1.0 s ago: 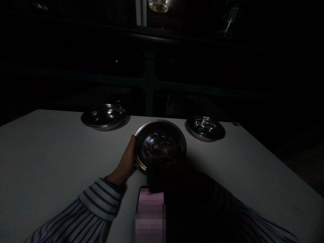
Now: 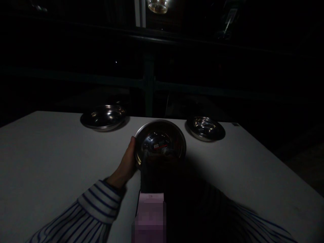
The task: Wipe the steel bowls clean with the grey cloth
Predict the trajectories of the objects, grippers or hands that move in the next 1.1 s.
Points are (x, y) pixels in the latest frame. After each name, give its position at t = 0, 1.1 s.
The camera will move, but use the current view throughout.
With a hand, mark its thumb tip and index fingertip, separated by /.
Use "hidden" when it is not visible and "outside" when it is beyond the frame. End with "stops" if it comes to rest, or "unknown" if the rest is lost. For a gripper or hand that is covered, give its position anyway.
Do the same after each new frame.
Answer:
grey cloth: (152, 172) (153, 159)
right hand: (149, 171)/(144, 160) (149, 164)/(147, 151)

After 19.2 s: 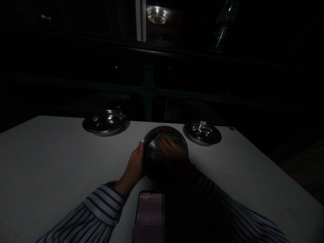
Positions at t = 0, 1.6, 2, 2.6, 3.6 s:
steel bowl: (165, 153) hidden (160, 155) (161, 156) (157, 162)
grey cloth: (161, 150) (151, 152) (166, 159) (169, 146) (163, 140)
right hand: (160, 150)/(156, 141) (150, 145)/(147, 142) (165, 158)/(161, 157) (174, 138)/(172, 132) (165, 136)/(164, 133)

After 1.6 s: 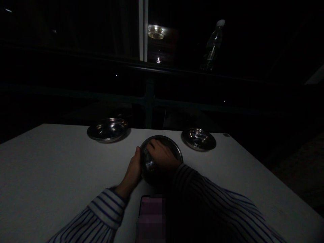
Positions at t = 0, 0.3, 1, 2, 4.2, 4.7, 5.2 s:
grey cloth: (152, 157) (166, 164) (169, 152) (164, 146) (146, 162) (144, 162) (146, 164)
right hand: (151, 151)/(148, 148) (165, 164)/(162, 163) (173, 144)/(172, 139) (166, 142)/(165, 140) (146, 162)/(147, 162) (146, 162)/(146, 162) (144, 166)/(145, 163)

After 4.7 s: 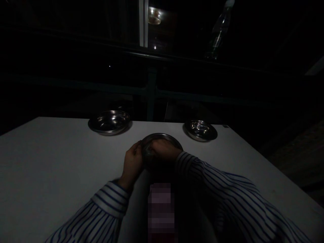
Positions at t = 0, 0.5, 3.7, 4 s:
grey cloth: (148, 152) (150, 154) (151, 165) (150, 165)
right hand: (150, 152)/(150, 152) (149, 156)/(149, 153) (145, 163)/(146, 159) (146, 163)/(147, 160)

